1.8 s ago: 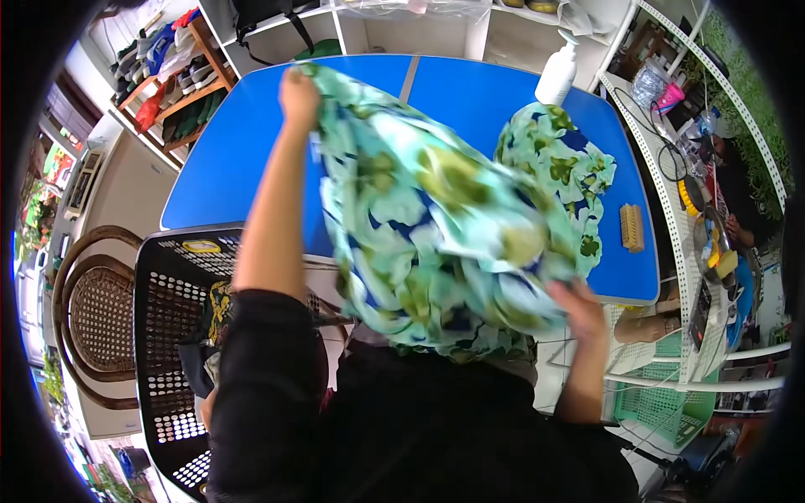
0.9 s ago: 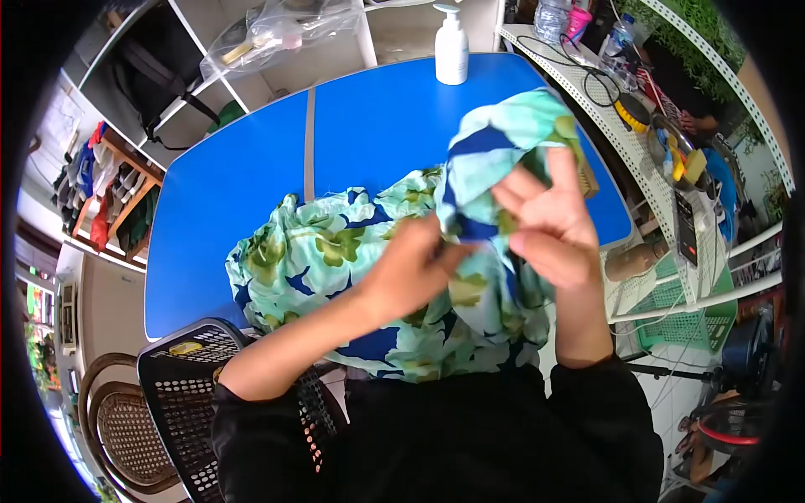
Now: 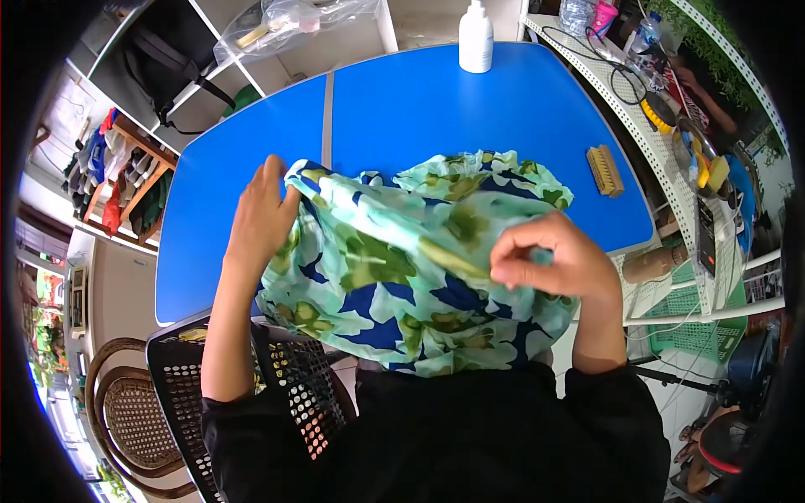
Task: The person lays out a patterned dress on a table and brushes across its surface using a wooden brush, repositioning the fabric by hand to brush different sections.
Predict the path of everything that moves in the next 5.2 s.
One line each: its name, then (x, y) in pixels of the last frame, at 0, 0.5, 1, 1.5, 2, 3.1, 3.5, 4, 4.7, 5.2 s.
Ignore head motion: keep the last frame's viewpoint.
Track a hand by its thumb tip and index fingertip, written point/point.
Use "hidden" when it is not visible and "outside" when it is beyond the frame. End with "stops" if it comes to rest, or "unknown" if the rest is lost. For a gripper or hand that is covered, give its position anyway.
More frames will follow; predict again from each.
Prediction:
green and navy floral dress: (409, 264) (404, 250) (362, 266) (335, 177) (395, 211) outside (345, 117) (413, 160) (415, 165) (398, 167)
wooden brush: (605, 170) (605, 170) (605, 170) (605, 170) (605, 170) (605, 170) (605, 170) (604, 167) (603, 163) (680, 151)
left hand: (291, 177)/(280, 173) (221, 220)/(260, 193) (147, 266)/(174, 237) (78, 191)/(85, 172) (227, 320)/(226, 305) (91, 58)/(87, 65) (177, 292)/(174, 271) (400, 169)/(393, 152) (383, 228)/(376, 188) unknown
right hand: (494, 278)/(492, 278) (539, 352)/(500, 340) (468, 359)/(467, 337) (631, 89)/(625, 90) (619, 266)/(634, 246) unknown

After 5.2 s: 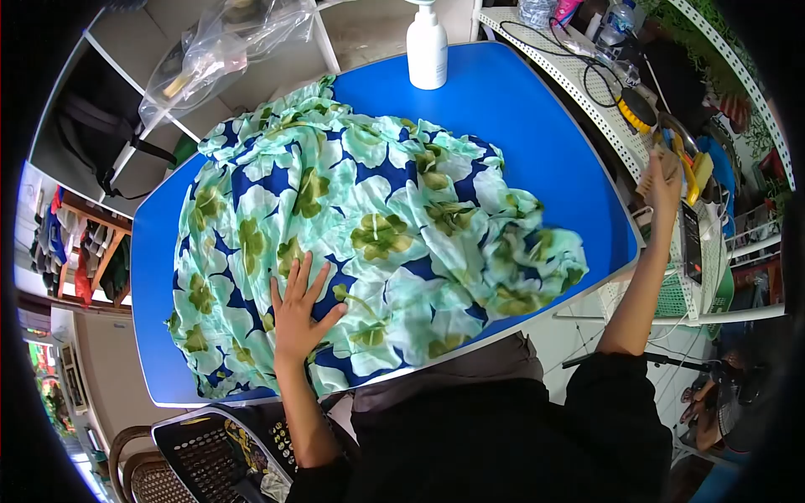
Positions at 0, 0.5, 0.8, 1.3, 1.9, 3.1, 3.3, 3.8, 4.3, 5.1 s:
green and navy floral dress: (355, 234) (337, 238) (325, 235) (328, 212) (319, 206) (366, 252) (366, 253) (372, 246) (350, 249) (314, 259)
wooden brush: (667, 163) (511, 188) (537, 182) (535, 99) (390, 10) (553, 206) (593, 195) (615, 215) (452, 176) (406, 150)
right hand: (644, 151)/(658, 149) (511, 204)/(516, 178) (515, 181)/(519, 150) (524, 92)/(523, 87) outside/(393, 1) (556, 214)/(552, 184) (592, 197)/(604, 169) (614, 218)/(626, 190) (470, 195)/(451, 170) (422, 161)/(396, 136)

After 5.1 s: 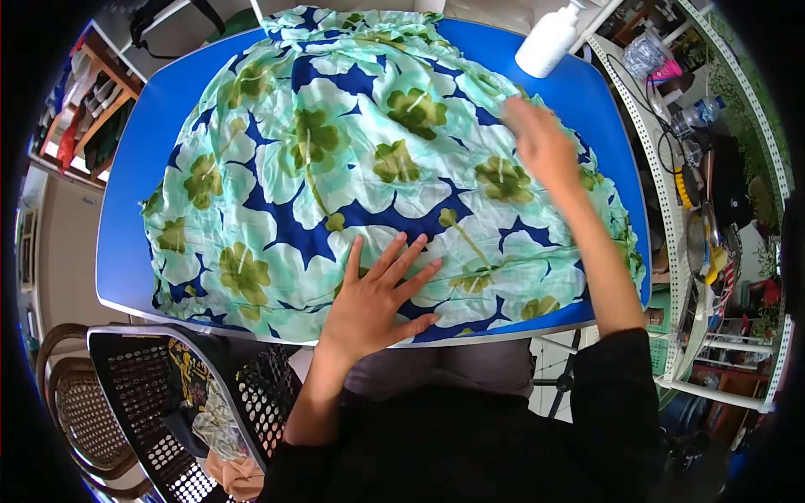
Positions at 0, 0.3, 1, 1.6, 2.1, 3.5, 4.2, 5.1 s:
green and navy floral dress: (384, 182) (358, 181) (408, 156) (398, 155) (406, 168) hidden hidden (466, 207)
wooden brush: (518, 119) (437, 171) (440, 187) (290, 160) (348, 94) (622, 256) (632, 285) (694, 284)
left hand: (434, 315)/(438, 261) (433, 316)/(438, 263) (344, 262)/(320, 220) (334, 265)/(326, 270) (337, 264)/(326, 276) unknown
right hand: (524, 137)/(515, 101) (459, 186)/(430, 161) (457, 209)/(438, 183) (310, 165)/(279, 156) (360, 102)/(337, 80) (620, 271)/(634, 243) (625, 300)/(642, 270) (688, 287)/(709, 281)

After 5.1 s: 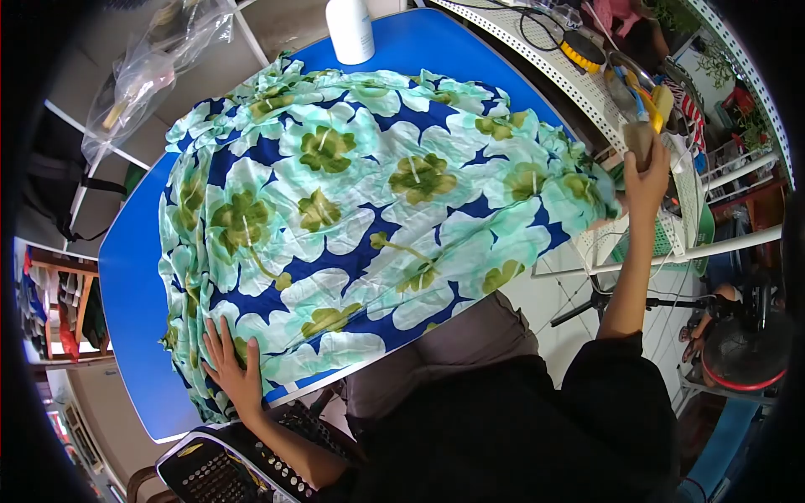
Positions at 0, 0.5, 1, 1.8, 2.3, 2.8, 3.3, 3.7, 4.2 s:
green and navy floral dress: (358, 220) (321, 228) (294, 225) (297, 239) (289, 222) (268, 218) (276, 202) (256, 209) (281, 195)
wooden brush: (639, 143) (519, 93) (500, 90) (491, 106) (497, 105) (478, 126) (223, 316) (222, 239) (313, 167)
left hand: (252, 342)/(222, 319) (255, 342)/(222, 320) (244, 336)/(215, 318) (227, 343)/(222, 343) (246, 349)/(238, 346) (243, 339)/(232, 328) (234, 352)/(222, 348) (216, 357)/(211, 356) (223, 263)/(221, 265)
right hand: (634, 151)/(655, 129) (517, 102)/(518, 69) (491, 82)/(504, 69) (488, 97)/(498, 83) (502, 93)/(511, 81) (482, 113)/(490, 103) (248, 306)/(205, 316) (222, 240)/(208, 210) (319, 154)/(297, 158)

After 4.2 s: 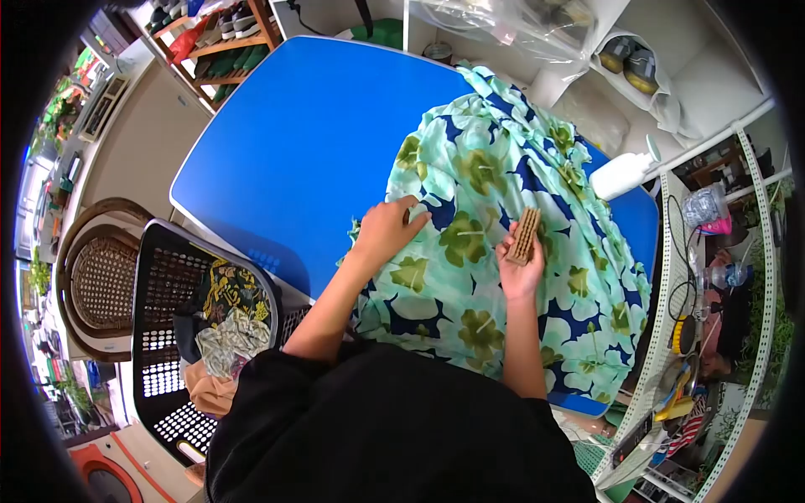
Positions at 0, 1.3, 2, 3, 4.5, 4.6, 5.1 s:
green and navy floral dress: (503, 239) (487, 238) (490, 232) (481, 244) (495, 252) (502, 258) (516, 259)
wooden brush: (523, 236) (523, 235) (522, 235) (420, 228) (510, 306) (575, 306) (542, 308)
left hand: (426, 218)/(417, 210) (364, 159)/(356, 154) (329, 224)/(333, 229) (348, 241)/(340, 229) (288, 260)/(285, 255) (286, 262)/(286, 257) (422, 276)/(425, 247)
right hand: (535, 236)/(523, 219) (534, 234)/(522, 217) (534, 233)/(522, 215) (417, 240)/(431, 204) (517, 322)/(527, 296) (565, 320)/(582, 300) (537, 324)/(560, 304)

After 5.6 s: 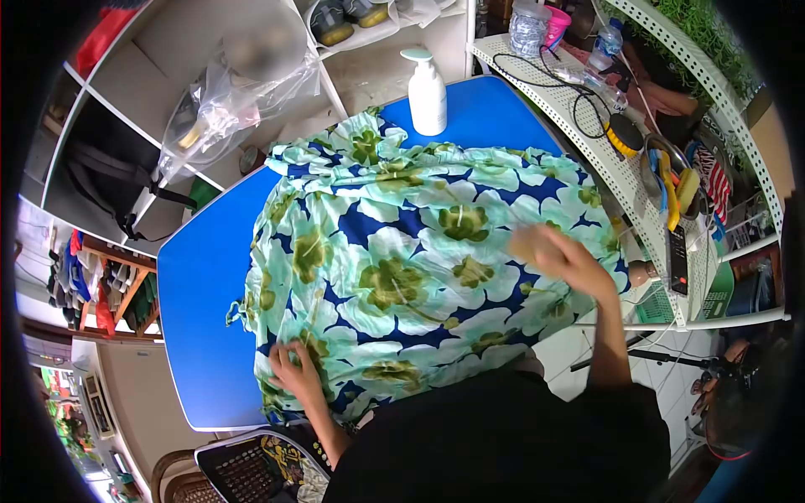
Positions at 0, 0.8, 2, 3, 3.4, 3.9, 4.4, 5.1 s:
green and navy floral dress: (409, 264) (413, 271) (377, 289) (403, 276) (410, 286) (394, 271) (380, 270) hidden
wooden brush: (535, 248) (559, 259) (368, 189) (558, 207) (507, 219) (455, 138) (395, 69) (396, 64)
left hand: (300, 348)/(287, 341) (307, 333)/(288, 319) (309, 346)/(311, 345) (296, 342)/(298, 345) (317, 294)/(302, 280) (283, 299)/(263, 289) (283, 299)/(263, 288) unknown
right hand: (538, 259)/(533, 230) (558, 267)/(568, 241) (375, 197)/(366, 171) (559, 214)/(571, 189) (517, 229)/(522, 200) (465, 130)/(441, 131) (417, 45)/(388, 60) (408, 51)/(387, 59)

